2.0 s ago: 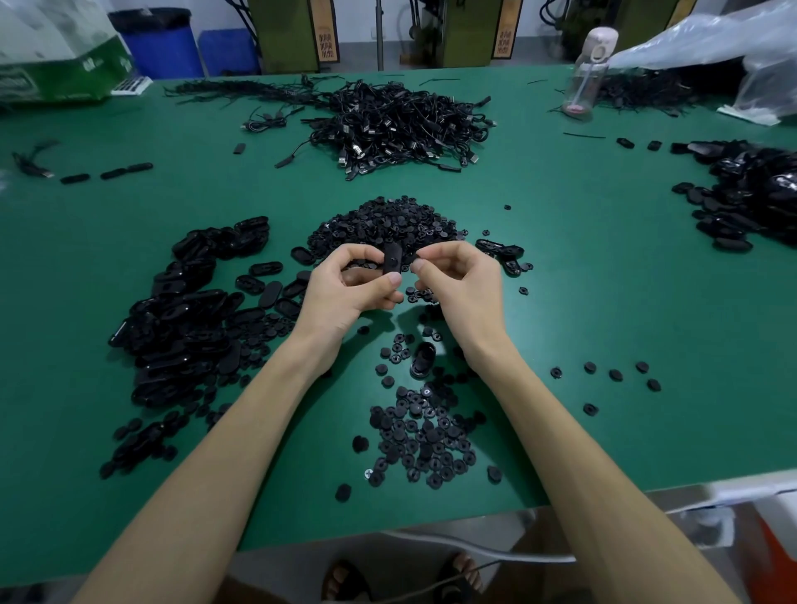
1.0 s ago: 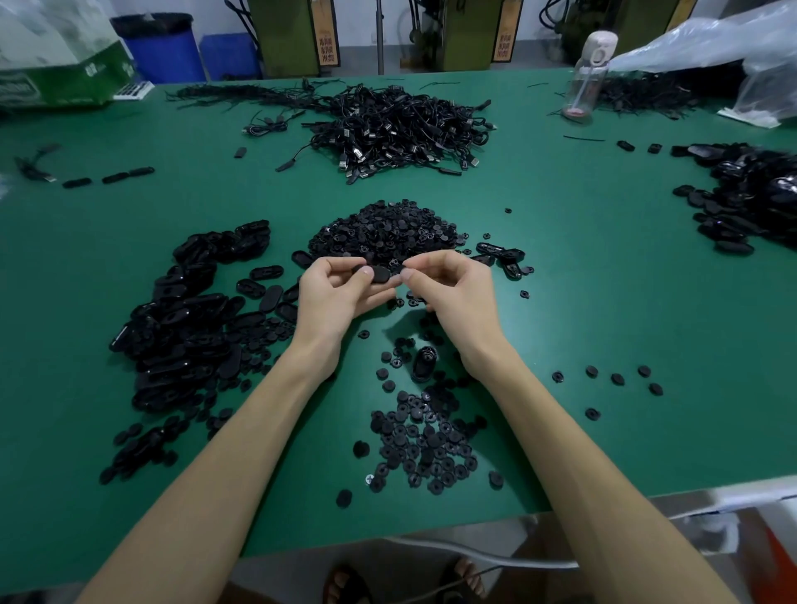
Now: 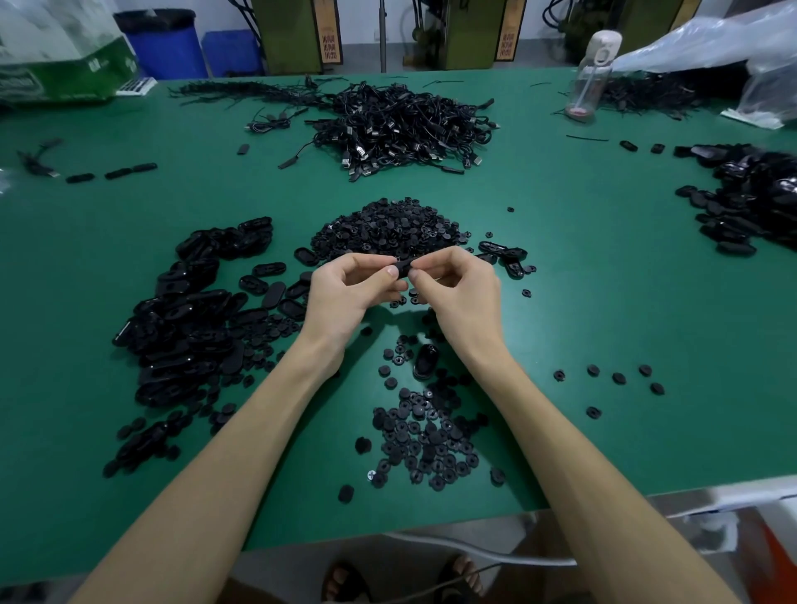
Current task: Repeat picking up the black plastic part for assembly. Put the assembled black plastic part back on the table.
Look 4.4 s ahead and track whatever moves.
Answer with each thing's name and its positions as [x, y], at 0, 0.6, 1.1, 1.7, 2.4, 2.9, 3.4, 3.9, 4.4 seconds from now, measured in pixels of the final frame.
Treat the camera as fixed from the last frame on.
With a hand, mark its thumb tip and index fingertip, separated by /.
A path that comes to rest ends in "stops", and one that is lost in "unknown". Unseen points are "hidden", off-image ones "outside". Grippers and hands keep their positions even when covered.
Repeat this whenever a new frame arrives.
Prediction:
black oval plastic shell: [402, 266] [392, 268] [403, 270] [400, 278] [486, 250] [479, 249] stops
black oval plastic shell: [269, 269] [269, 269] [269, 269] [269, 269] [277, 268] [282, 267] [399, 272] [399, 278] [402, 271]
left hand: [394, 273]/[391, 267] [389, 278]/[380, 269] [400, 283]/[396, 272] [397, 287]/[397, 276] [263, 272]/[268, 242] [259, 266]/[259, 264] [386, 276]/[394, 271] [387, 286]/[402, 274] [394, 282]/[393, 272]
right hand: [415, 271]/[414, 268] [410, 279]/[395, 265] [415, 272]/[409, 265] [416, 278]/[409, 275] [475, 258]/[488, 232] [400, 293]/[401, 266] [418, 275]/[416, 279] [431, 279]/[422, 266] [416, 285]/[415, 262]

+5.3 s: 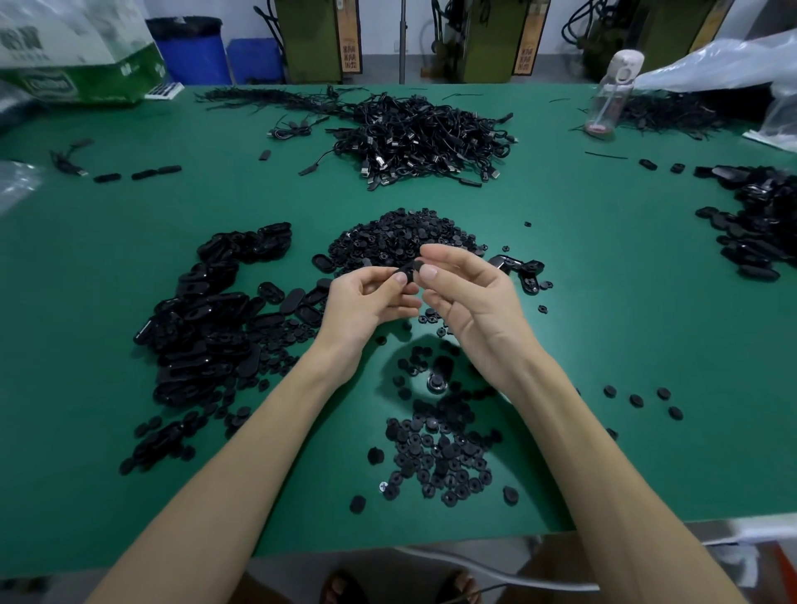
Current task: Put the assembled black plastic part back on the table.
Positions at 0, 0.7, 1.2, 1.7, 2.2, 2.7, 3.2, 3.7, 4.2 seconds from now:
black oval plastic shell: [408, 271] [416, 276] [419, 279] [423, 282] [423, 281] [419, 280] [417, 277] [416, 278] [421, 273]
left hand: [402, 278]/[405, 280] [404, 283]/[408, 283] [409, 287]/[411, 286] [415, 290]/[415, 285] [419, 288]/[420, 280] [419, 287]/[418, 287] [415, 287]/[418, 282] stops
right hand: [423, 277]/[423, 255] [422, 288]/[434, 280] [433, 288]/[436, 282] [439, 286]/[437, 283] [436, 286]/[442, 284] [432, 278]/[436, 278] [430, 277]/[428, 271] [426, 282]/[426, 275] [433, 280]/[426, 264]

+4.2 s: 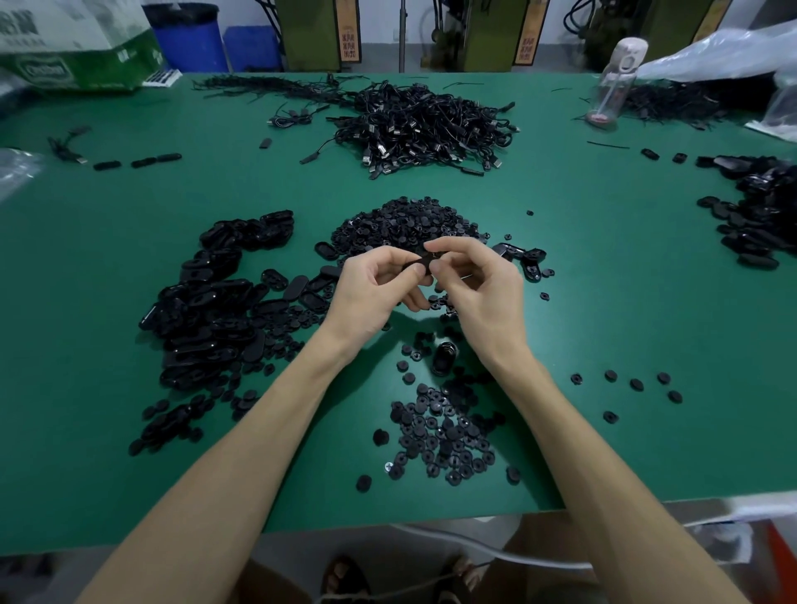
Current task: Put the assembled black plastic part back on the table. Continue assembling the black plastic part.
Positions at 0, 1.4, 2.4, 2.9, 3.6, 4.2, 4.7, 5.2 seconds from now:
black oval plastic shell: [425, 259] [528, 238] stops
black oval plastic shell: [274, 279] [407, 275] [405, 267] [411, 266] [411, 257] [409, 257] [391, 257] [407, 262]
left hand: [416, 272]/[420, 271] [411, 273]/[419, 265] [402, 273]/[408, 260] [405, 267]/[406, 254] [395, 267]/[402, 253] [395, 268]/[400, 253] [384, 261]/[404, 241] [396, 257]/[391, 258]
right hand: [437, 266]/[430, 249] [419, 296]/[415, 295] [430, 291]/[437, 284] [438, 282]/[431, 265] [448, 283]/[431, 260] [446, 268]/[435, 265] [451, 270]/[436, 267] [436, 269]/[434, 263]

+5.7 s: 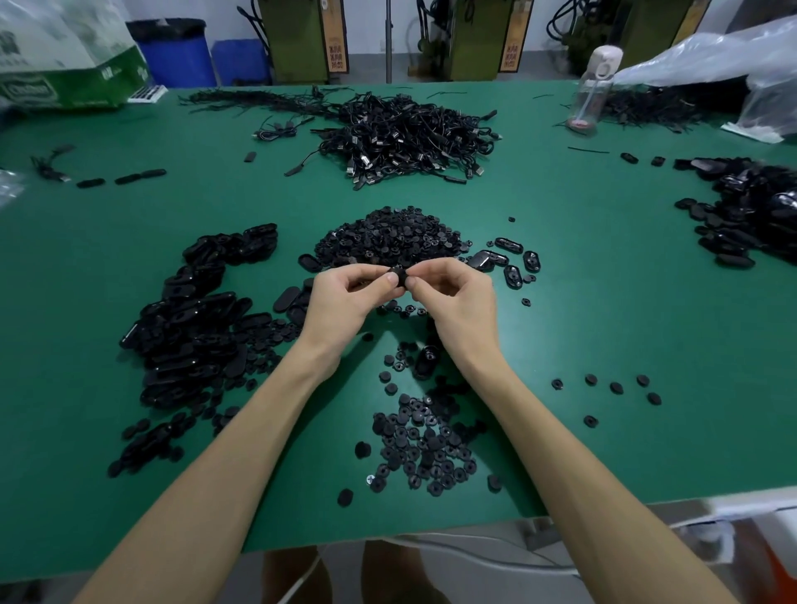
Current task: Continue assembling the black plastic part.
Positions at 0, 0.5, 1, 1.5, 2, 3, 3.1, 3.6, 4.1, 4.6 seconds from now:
black oval plastic shell: [397, 275] [401, 277] [407, 274] [403, 277] [406, 277] [401, 279] [401, 281] [492, 254] [492, 254] hidden
left hand: [394, 280]/[396, 277] [394, 285]/[393, 275] [397, 281]/[403, 276] [403, 282]/[397, 284] [406, 287]/[404, 286] [396, 285]/[398, 284] [396, 284]/[401, 281] [293, 309]/[287, 287] [286, 301]/[286, 268] [243, 267]/[206, 228]
right hand: [412, 281]/[410, 275] [415, 281]/[413, 278] [413, 275]/[424, 264] [412, 281]/[412, 279] [416, 272]/[413, 275] [415, 286]/[405, 270] [417, 288]/[404, 273] [477, 258]/[512, 225] [427, 280]/[429, 260] [416, 288]/[428, 260]

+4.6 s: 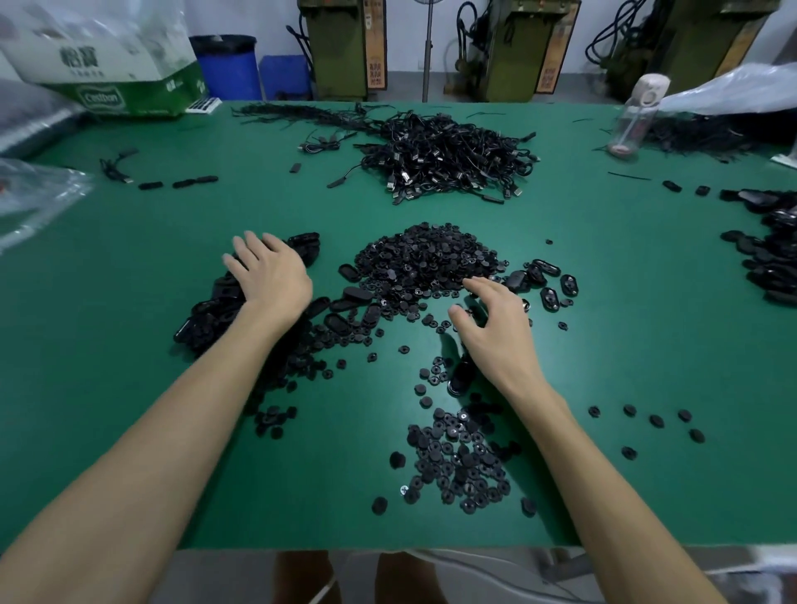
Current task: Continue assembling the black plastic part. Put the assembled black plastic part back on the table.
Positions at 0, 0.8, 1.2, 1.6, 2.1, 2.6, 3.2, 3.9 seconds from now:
black oval plastic shell: hidden hidden [298, 249] [419, 271] [432, 283] [437, 284] [434, 287] [444, 295]
left hand: [287, 272]/[256, 234] [290, 247]/[283, 255] [309, 247]/[301, 248] [413, 272]/[414, 273] [423, 290]/[433, 275] [423, 295]/[427, 276] [425, 297]/[432, 281] [443, 306]/[443, 290]
right hand: [453, 304]/[466, 277] [447, 311]/[452, 291] [427, 323]/[431, 311] [422, 328]/[424, 316] [441, 301]/[443, 313] [450, 298]/[454, 289] [449, 300]/[449, 292] [458, 297]/[455, 293]

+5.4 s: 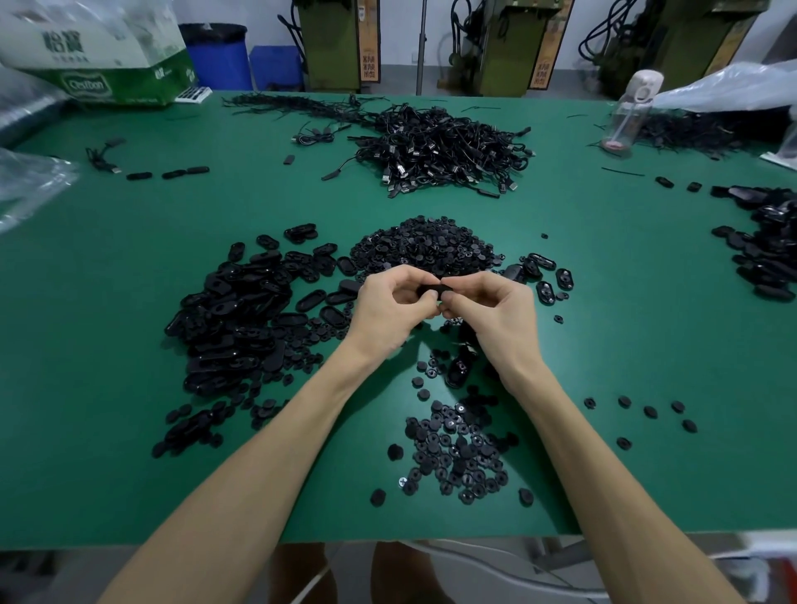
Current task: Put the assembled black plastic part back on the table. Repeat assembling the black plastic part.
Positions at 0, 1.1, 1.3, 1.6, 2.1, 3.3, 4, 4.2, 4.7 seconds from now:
black oval plastic shell: [435, 290] [532, 267] [536, 265] [543, 263] stops
black oval plastic shell: hidden hidden hidden hidden [429, 304] [435, 278] [429, 282] stops
left hand: [431, 296]/[435, 286] [314, 299]/[293, 267] [296, 297]/[292, 276] [285, 285]/[295, 259] [424, 283]/[424, 279] [424, 291]/[425, 273] stops
right hand: [445, 299]/[443, 285] [519, 271]/[540, 251] [502, 282]/[508, 260] [444, 307]/[455, 292] [457, 291]/[458, 300] [448, 292]/[449, 275] [442, 294]/[437, 276] [443, 295]/[434, 282] [459, 284]/[455, 279]

